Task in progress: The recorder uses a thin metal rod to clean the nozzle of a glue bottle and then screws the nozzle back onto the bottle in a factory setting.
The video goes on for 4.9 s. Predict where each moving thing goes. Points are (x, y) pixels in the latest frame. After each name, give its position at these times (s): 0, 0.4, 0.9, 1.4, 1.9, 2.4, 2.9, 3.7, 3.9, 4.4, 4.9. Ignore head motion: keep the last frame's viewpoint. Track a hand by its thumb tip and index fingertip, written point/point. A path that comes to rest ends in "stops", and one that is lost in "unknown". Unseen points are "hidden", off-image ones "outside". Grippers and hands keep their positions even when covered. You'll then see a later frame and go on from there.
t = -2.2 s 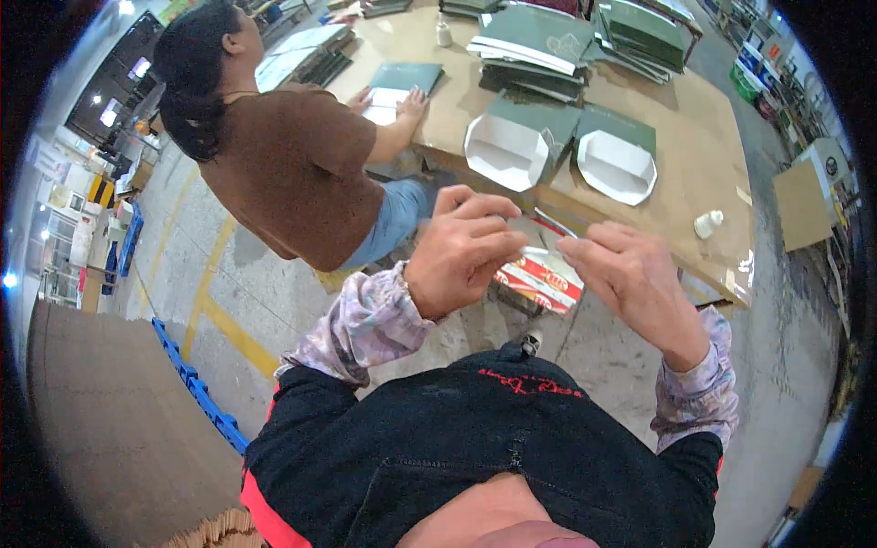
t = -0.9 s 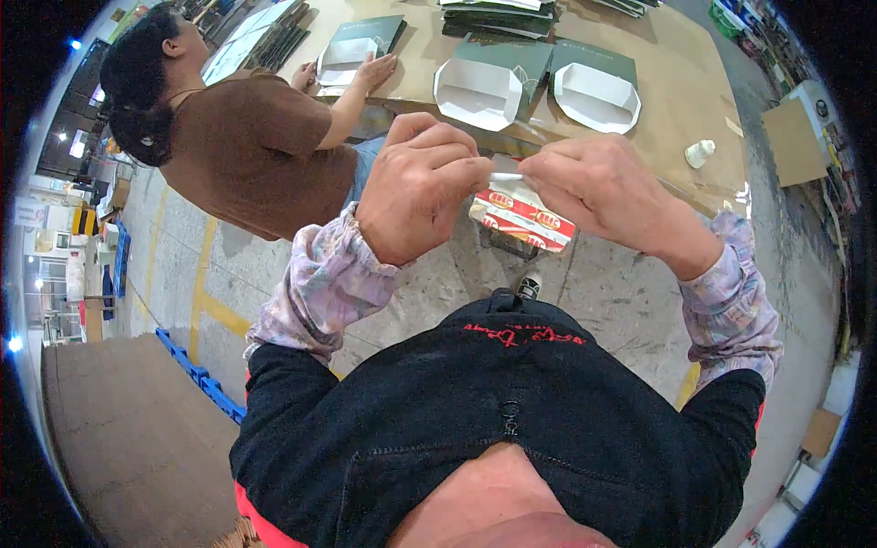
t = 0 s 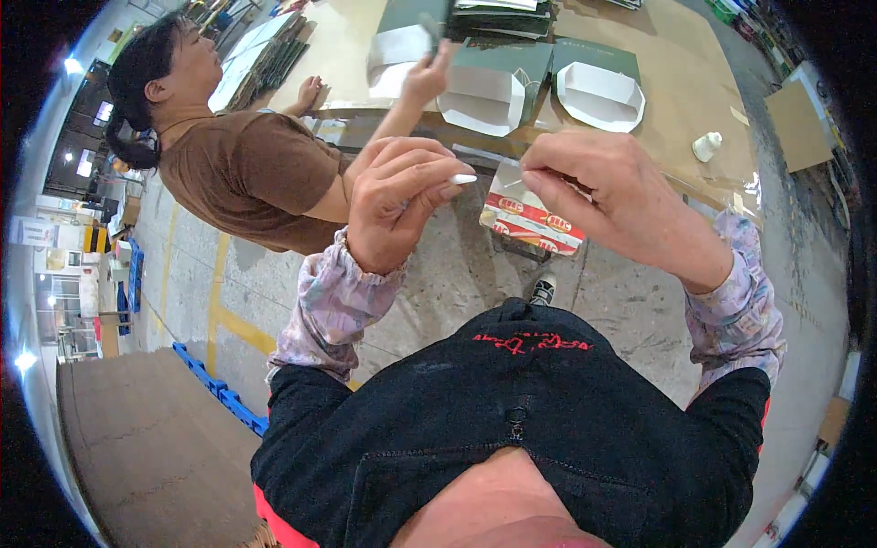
white plastic nozzle cap: (462, 179) (468, 182) (472, 185) (478, 187) (494, 213) (512, 199) (561, 251) (736, 345) (740, 376) (749, 376) (735, 365)
thin metal rod: (562, 136) (592, 106) (590, 104) (599, 101) (607, 122) (550, 160) (603, 280) (758, 296) (766, 340) (752, 354) (760, 352)
left hand: (456, 190)/(464, 172) (459, 187)/(465, 170) (464, 190)/(467, 176) (469, 196)/(471, 182) (477, 221)/(487, 209) (494, 211)/(501, 200) (560, 241)/(581, 248) (740, 333)/(742, 341) (746, 377)/(743, 378) (748, 381)/(740, 388) (746, 357)/(735, 370)
right hand: (535, 192)/(546, 175) (526, 199)/(540, 185) (525, 201)/(530, 185) (532, 207)/(536, 188) (548, 230)/(553, 216) (570, 203)/(573, 205) (673, 200)/(662, 202) (762, 313)/(764, 295) (757, 340)/(747, 324) (753, 333)/(744, 324) (769, 343)/(760, 344)

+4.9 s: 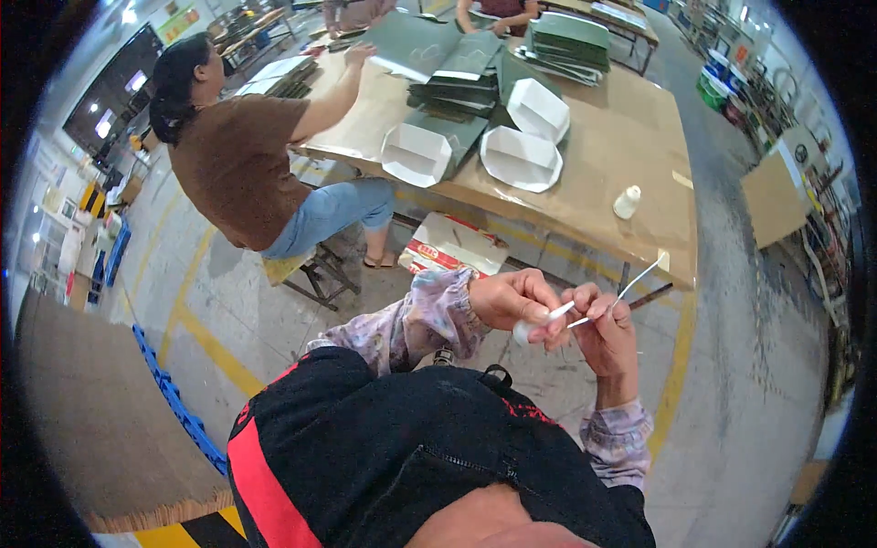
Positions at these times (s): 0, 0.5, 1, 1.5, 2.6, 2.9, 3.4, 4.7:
white plastic nozzle cap: (540, 323) (518, 305) (533, 329) (528, 325) (552, 308) (566, 320) (572, 336) (512, 301)
thin metal rod: (586, 319) (575, 299) (571, 325) (565, 326) (580, 319) (597, 329) (595, 334) (548, 337)
left hand: (549, 311)/(549, 335) (521, 301)/(530, 321) (530, 313)/(534, 336) (525, 312)/(526, 335) (559, 306)/(566, 298) (567, 306)/(575, 306) (574, 320)/(586, 319) (500, 285)/(513, 286)
right hand: (608, 316)/(594, 317) (591, 306)/(561, 305) (590, 314)/(581, 300) (587, 312)/(567, 304) (615, 330)/(608, 319) (622, 336)/(622, 323) (624, 320)/(622, 308) (533, 330)/(550, 309)

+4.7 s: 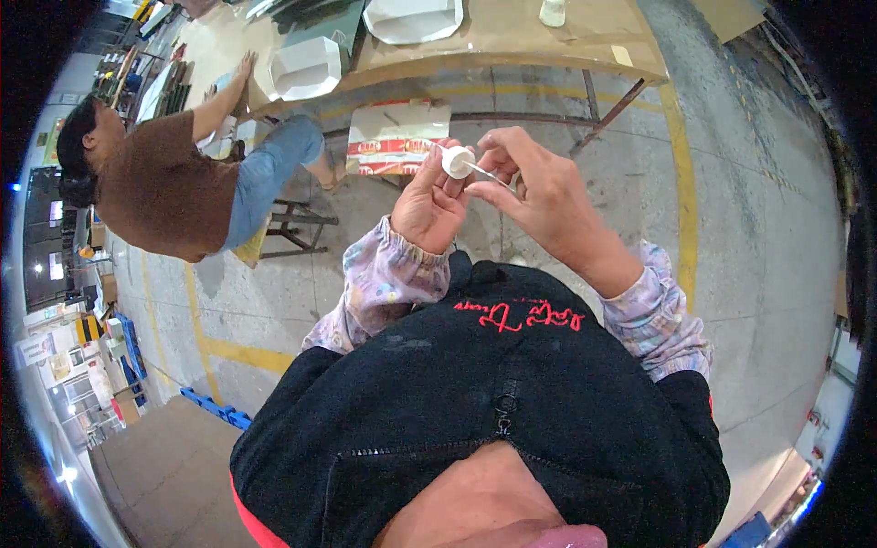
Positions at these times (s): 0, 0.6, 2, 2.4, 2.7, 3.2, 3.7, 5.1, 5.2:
white plastic nozzle cap: (454, 159) (446, 168) (454, 169) (474, 186) (486, 182) (491, 186) (447, 145) (437, 162) (436, 161)
thin metal rod: (504, 184) (499, 211) (495, 208) (507, 220) (497, 246) (505, 238) (498, 197) (476, 239) (478, 236)
left hand: (430, 148)/(447, 143) (431, 165)/(449, 155) (428, 158)/(440, 144) (444, 164)/(457, 150) (477, 173)/(489, 161) (481, 182)/(494, 178) (432, 140)/(446, 121) (428, 169)/(436, 134) (422, 163)/(433, 132)
right hand: (482, 184)/(490, 150) (496, 225)/(498, 218) (497, 214)/(489, 239) (507, 229)/(500, 249) (505, 224)/(492, 244) (511, 211)/(498, 215) (503, 205)/(497, 213) (474, 194)/(469, 202) (475, 193)/(469, 201)

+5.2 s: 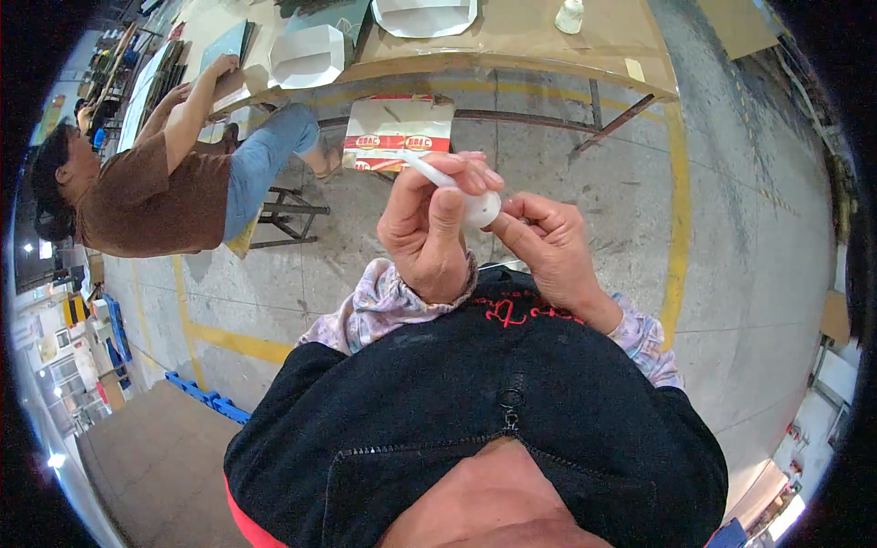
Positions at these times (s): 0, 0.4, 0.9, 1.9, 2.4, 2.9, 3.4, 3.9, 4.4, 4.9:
white plastic nozzle cap: (463, 196) (460, 193) (479, 201) (453, 199) (455, 201) (418, 135) (522, 110) (529, 61) (530, 70) (548, 105)
thin metal rod: (493, 266) (501, 260) hidden hidden hidden (507, 197) (711, 241) (713, 166) (619, 200) hidden
left hand: (449, 198)/(461, 163) (446, 191)/(461, 172) (474, 203)/(492, 185) (438, 194)/(457, 174) (446, 195)/(464, 176) (410, 125)/(429, 113) (510, 97)/(521, 90) (517, 42)/(526, 43) (520, 57)/(527, 62) (541, 95)/(541, 97)
right hand: (494, 222)/(486, 227) (488, 221)/(486, 229) (493, 225)/(482, 225) (466, 230)/(454, 240) (474, 229)/(456, 219) (525, 209)/(514, 216) (715, 253)/(723, 237) (716, 179)/(720, 164) (617, 176)/(616, 171) (588, 140)/(592, 134)

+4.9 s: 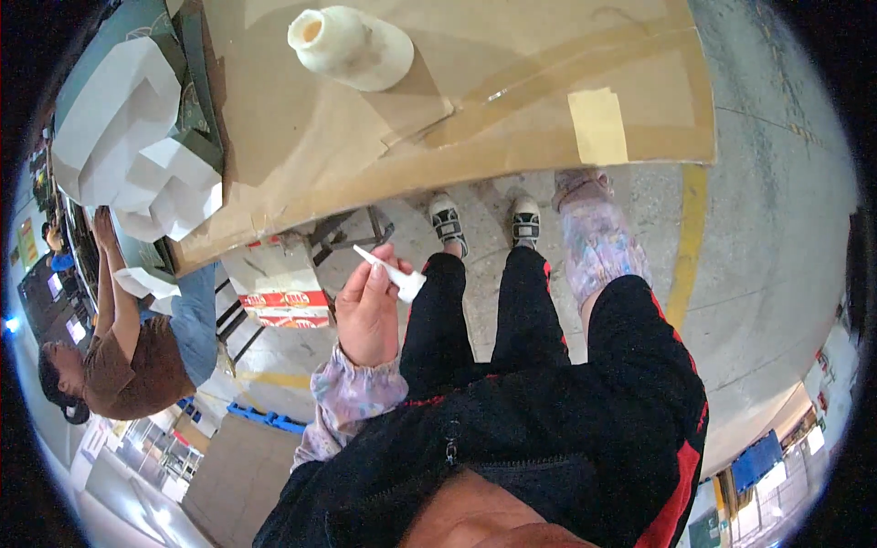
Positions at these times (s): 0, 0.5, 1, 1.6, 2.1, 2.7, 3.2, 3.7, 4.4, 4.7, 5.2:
white plastic nozzle cap: (397, 277) (475, 343) (554, 268) outside (299, 7) hidden hidden hidden hidden hidden hidden
white plastic glue bottle: (354, 49) (354, 49) (354, 49) (392, 48) (364, 60) (287, 248) outside outside outside outside outside
left hand: (375, 271)/(387, 250) (461, 343)/(426, 267) (502, 266)/(455, 188) (449, 67)/(364, 29) (409, 79)/(346, 36) (360, 380)/(379, 158) outside/(549, 519) outside outside outside outside
right hand: (537, 145)/(542, 130) (606, 242)/(584, 223) (560, 295)/(524, 212) outside (295, 21)/outside unknown

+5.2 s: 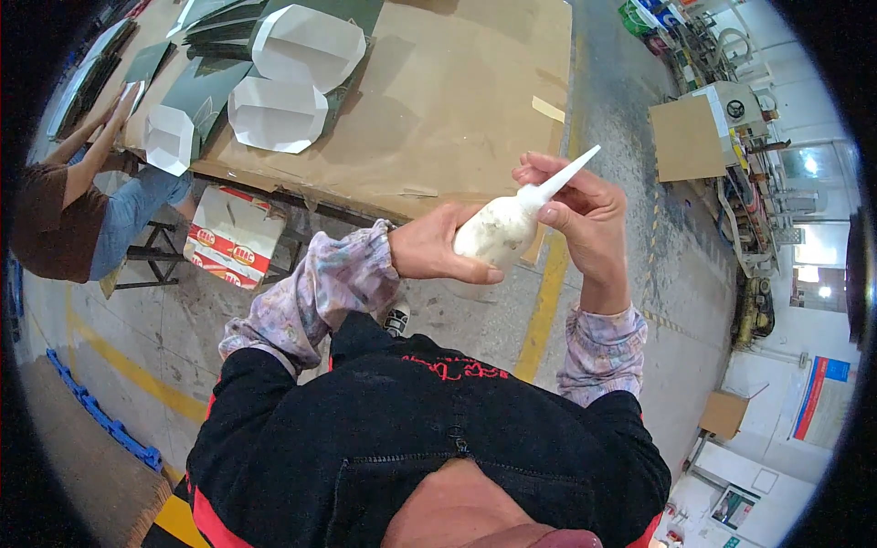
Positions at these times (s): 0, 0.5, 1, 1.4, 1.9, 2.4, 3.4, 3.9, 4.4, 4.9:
white plastic nozzle cap: (550, 188) (552, 191) (542, 193) (535, 193) (533, 189) (536, 188) (543, 202) (512, 198) (500, 180) (504, 176)
white plastic glue bottle: (495, 234) (491, 250) (486, 248) (477, 254) (482, 248) (477, 219) (486, 244) (460, 240) (456, 220) (442, 253)
left hand: (501, 279)/(515, 236) (496, 288)/(517, 252) (493, 288)/(512, 238) (479, 293)/(503, 250) (484, 292)/(500, 247) (483, 258)/(479, 204) (485, 299)/(506, 249) (461, 291)/(480, 242) (470, 269)/(474, 211) (442, 285)/(479, 246)
right hand: (535, 210)/(534, 157) (537, 230)/(532, 170) (544, 211)/(523, 160) (530, 229)/(517, 183) (529, 227)/(518, 180) (515, 222)/(523, 172) (524, 233)/(516, 192) (498, 234)/(495, 192) (483, 203)/(487, 175) (500, 203)/(474, 158)

